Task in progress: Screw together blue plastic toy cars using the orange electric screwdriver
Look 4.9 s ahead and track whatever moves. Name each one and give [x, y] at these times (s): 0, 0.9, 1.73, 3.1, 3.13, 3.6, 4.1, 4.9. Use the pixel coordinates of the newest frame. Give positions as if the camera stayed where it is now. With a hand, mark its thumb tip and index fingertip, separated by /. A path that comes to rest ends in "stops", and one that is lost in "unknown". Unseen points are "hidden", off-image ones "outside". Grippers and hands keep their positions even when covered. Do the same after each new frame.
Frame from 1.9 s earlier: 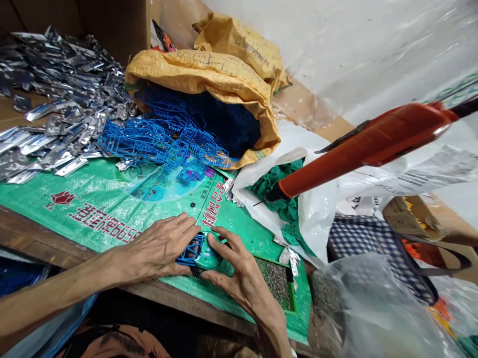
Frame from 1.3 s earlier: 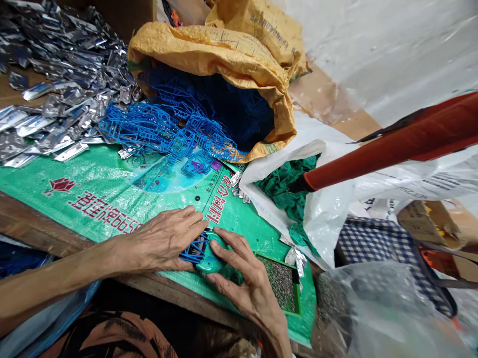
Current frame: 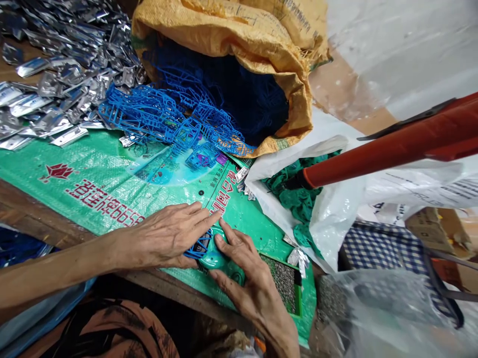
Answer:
blue and teal toy car: [208, 249] [205, 239] [194, 308] [223, 245] [224, 245] stops
orange electric screwdriver: [392, 149] [392, 149] [392, 149] [448, 130] [459, 132] outside [453, 268] [432, 266]
left hand: [199, 261]/[219, 218] [190, 243]/[221, 239] unknown
right hand: [214, 273]/[215, 237] [215, 265]/[243, 224] [232, 278]/[240, 287] [356, 141]/[342, 141] [355, 146]/[344, 144] [380, 260]/[394, 231] [329, 241]/[358, 224] [319, 241]/[332, 246]

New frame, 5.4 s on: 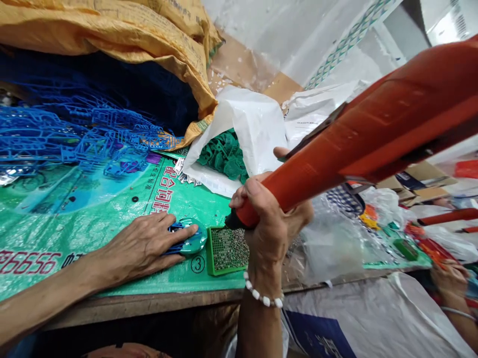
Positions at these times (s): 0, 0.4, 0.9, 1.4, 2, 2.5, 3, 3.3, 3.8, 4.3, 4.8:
blue and teal toy car: [184, 238] [186, 238] [185, 237] [184, 238] [184, 239] [182, 240] [180, 239] [173, 241] [167, 241] [171, 241] [172, 241]
orange electric screwdriver: [358, 139] [316, 140] [316, 148] [325, 145] [339, 141] [356, 151] [394, 140] hidden hidden hidden hidden
left hand: [181, 252]/[196, 228] [179, 253]/[196, 228] [182, 251]/[196, 229] [181, 252]/[198, 229] [181, 251]/[197, 230] [180, 251]/[195, 215] [183, 260]/[197, 212] [184, 245]/[193, 237] [180, 239]/[179, 243] stops
right hand: [248, 178]/[267, 161] [224, 178]/[250, 153] [218, 188]/[239, 171] unknown

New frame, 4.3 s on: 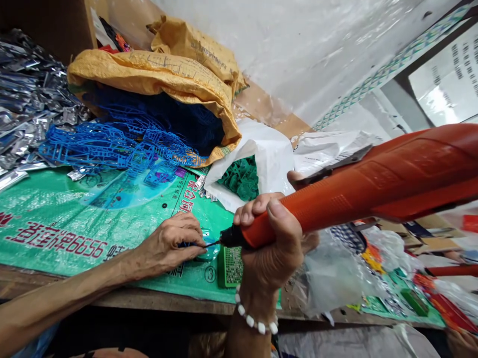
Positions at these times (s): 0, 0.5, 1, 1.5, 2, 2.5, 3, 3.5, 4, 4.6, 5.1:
orange electric screwdriver: [362, 189] [357, 188] [347, 187] [346, 196] [323, 194] [320, 197] [321, 209] [311, 207] [309, 202] [304, 202] [334, 187]
left hand: [206, 246]/[204, 251] [206, 247]/[203, 251] [205, 248]/[207, 243] [193, 257]/[203, 247] [196, 258]/[204, 247] [196, 258]/[204, 246] [191, 256]/[201, 245] [192, 256]/[202, 245] stops
right hand: [269, 199]/[282, 199] [267, 199]/[282, 192] [260, 199]/[282, 188] [260, 204]/[283, 189] [251, 203]/[272, 192] [244, 211]/[262, 194] [262, 212]/[271, 214] [255, 212]/[264, 210] [254, 211]/[261, 215] [252, 210]/[262, 211] [262, 198]/[287, 182]

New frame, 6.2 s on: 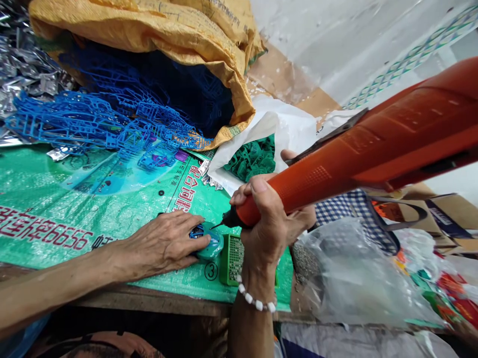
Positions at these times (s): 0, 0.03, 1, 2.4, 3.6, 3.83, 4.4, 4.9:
blue and teal toy car: [204, 241] [204, 241] [203, 241] [201, 240] [203, 242] [203, 241] [198, 239] [204, 226]
orange electric screwdriver: [358, 149] [358, 150] [357, 159] [375, 175] [350, 190] [359, 176] [313, 153] [303, 105]
left hand: [196, 251]/[206, 241] [196, 251]/[206, 241] [196, 251]/[208, 241] [191, 250]/[204, 239] [199, 253]/[205, 243] [199, 253]/[204, 242] [198, 250]/[209, 227] [200, 249]/[206, 201]
right hand: [252, 175]/[289, 149] [252, 175]/[289, 149] [250, 182]/[277, 165] [272, 194]/[296, 187] [244, 207]/[270, 182] [237, 208]/[263, 182] [260, 170]/[305, 159] [223, 227]/[231, 215]

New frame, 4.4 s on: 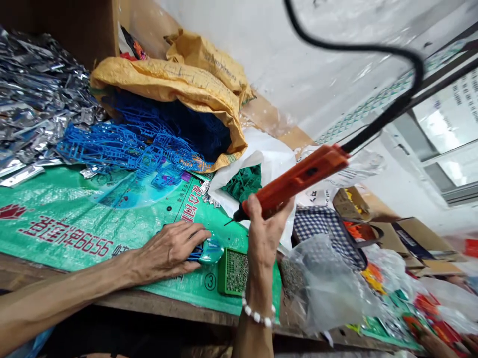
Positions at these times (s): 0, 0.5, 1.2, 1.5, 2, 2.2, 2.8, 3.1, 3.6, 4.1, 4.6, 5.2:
blue and teal toy car: [202, 250] [209, 237] [190, 253] [185, 262] [163, 244] [131, 240] [137, 253] [137, 252] [149, 250] [168, 258] [167, 261] [160, 256]
orange electric screwdriver: [291, 183] [283, 150] stops
small purple plastic car part: [168, 180] [168, 180] [168, 180] [168, 180] [168, 180] [168, 180] [168, 180] [168, 180] [178, 203] [197, 236] [161, 255] [158, 252]
left hand: [202, 260]/[211, 239] [206, 257]/[215, 216] [198, 258]/[208, 227] [206, 251]/[213, 221] [183, 225]/[174, 213] [142, 207]/[131, 202] [133, 253]/[148, 229] [137, 263]/[149, 228] [146, 261]/[153, 230] [166, 271]/[171, 241] [166, 267]/[184, 216] [154, 273]/[171, 215]
right hand: [254, 194]/[286, 187] [224, 239]/[230, 230] [213, 251]/[220, 231] [210, 239]/[213, 231] [204, 237]/[206, 223] [191, 242]/[189, 238] [177, 191]/[172, 178] [164, 184]/[167, 173] [172, 206]/[174, 202] [193, 240]/[195, 222] [161, 265]/[162, 240] [160, 263]/[159, 239]

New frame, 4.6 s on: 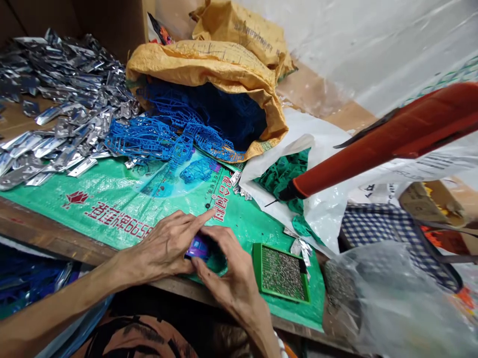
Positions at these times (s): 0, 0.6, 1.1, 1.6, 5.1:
blue and teal toy car: [203, 253] [195, 247] [197, 248] [196, 248] [235, 251]
orange electric screwdriver: [385, 142] [385, 142] [385, 142] [385, 142] [391, 164]
small purple plastic car part: [198, 248] [194, 244] [195, 244] [195, 243] [235, 246]
left hand: [200, 256]/[217, 209] [190, 260]/[204, 207] [191, 260]/[205, 211] [189, 258]/[198, 248] [217, 256]/[231, 248]
right hand: [197, 257]/[198, 233] [196, 254]/[195, 231] [194, 254]/[196, 234] [193, 257]/[200, 231] [348, 178]/[357, 153]

